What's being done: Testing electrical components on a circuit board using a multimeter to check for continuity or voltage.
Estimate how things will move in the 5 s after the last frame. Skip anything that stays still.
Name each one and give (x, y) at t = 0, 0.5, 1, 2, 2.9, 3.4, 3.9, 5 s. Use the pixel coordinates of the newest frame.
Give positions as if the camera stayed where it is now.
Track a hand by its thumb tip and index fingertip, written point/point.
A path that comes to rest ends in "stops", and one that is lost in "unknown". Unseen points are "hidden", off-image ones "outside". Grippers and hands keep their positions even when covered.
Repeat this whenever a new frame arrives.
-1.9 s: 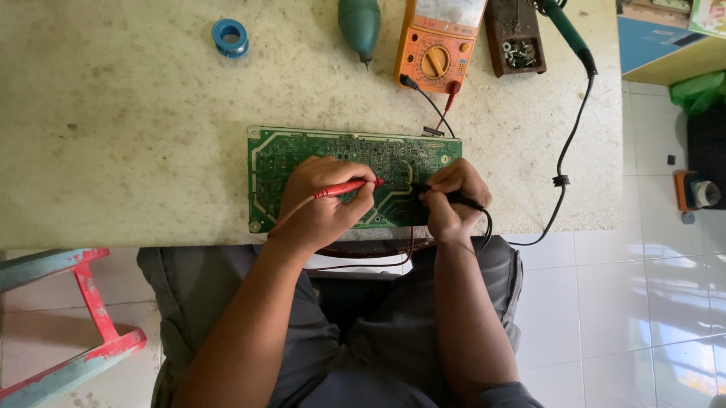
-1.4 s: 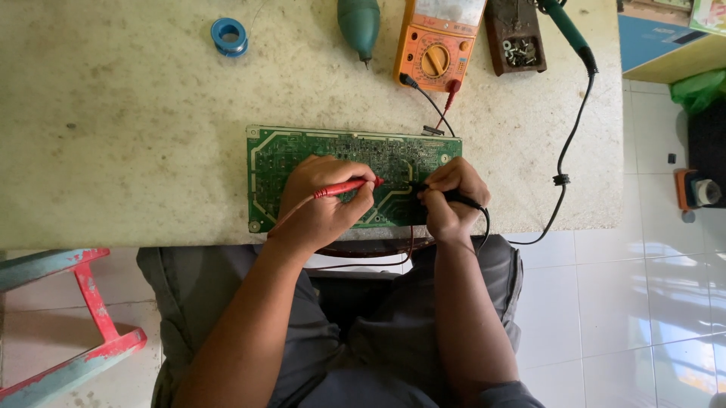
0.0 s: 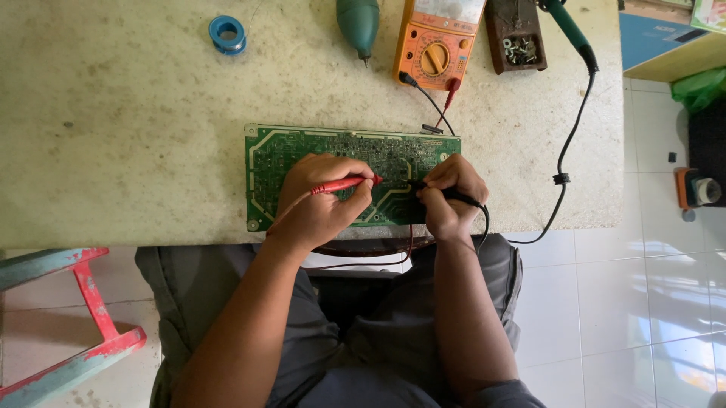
black multimeter probe: (441, 190) (442, 191) (442, 191) (461, 188) stops
right hand: (428, 188)/(434, 194) (428, 188)/(432, 193) (430, 189)/(435, 194) (452, 180)/(459, 188) (449, 180)/(453, 186) (452, 181)/(454, 187) (449, 179)/(454, 187) (447, 177)/(453, 183)

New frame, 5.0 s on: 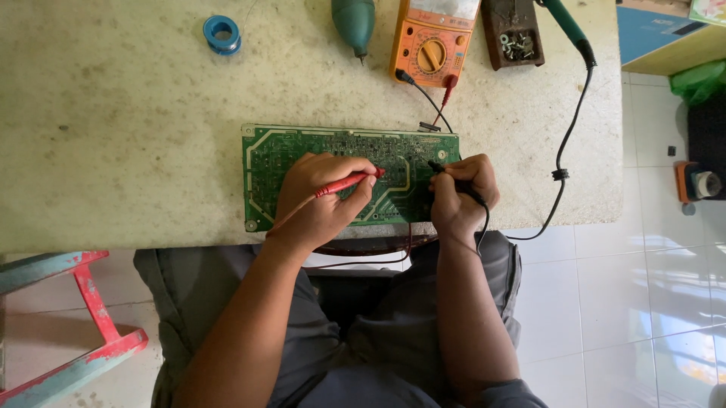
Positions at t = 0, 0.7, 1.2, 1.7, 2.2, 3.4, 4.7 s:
left hand: (375, 177)/(375, 174) (372, 176)/(373, 175) (372, 177)/(373, 175) (371, 177)/(372, 177) (369, 170)/(373, 166) (372, 169)/(380, 156) (369, 169)/(375, 161)

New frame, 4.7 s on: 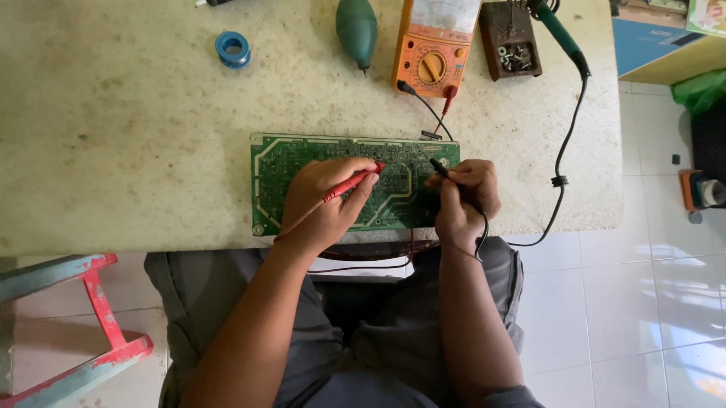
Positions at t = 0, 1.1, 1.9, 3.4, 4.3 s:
black multimeter probe: (454, 181) (446, 180) (433, 185) (432, 183) (423, 176)
right hand: (445, 176)/(448, 184) (438, 176)/(444, 185) (423, 179)/(427, 182) (424, 177)/(426, 180) (417, 172)/(423, 177)

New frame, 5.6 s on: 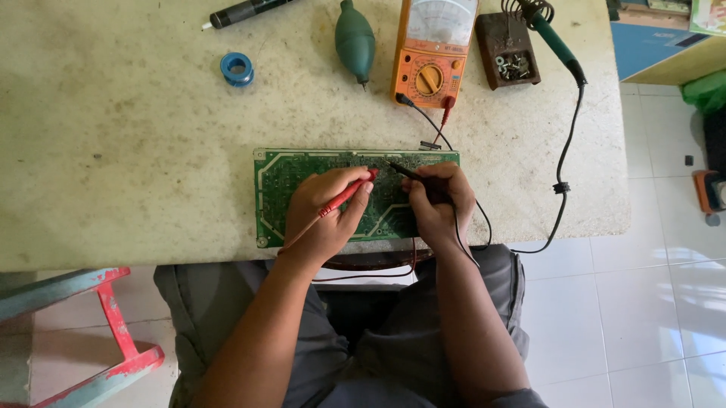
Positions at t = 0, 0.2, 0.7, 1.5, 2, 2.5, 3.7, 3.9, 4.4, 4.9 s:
right hand: (415, 182)/(420, 176) (417, 181)/(420, 177) (420, 180)/(420, 183) (419, 181)/(420, 184) (420, 182)/(419, 185) (421, 192)/(421, 196) stops

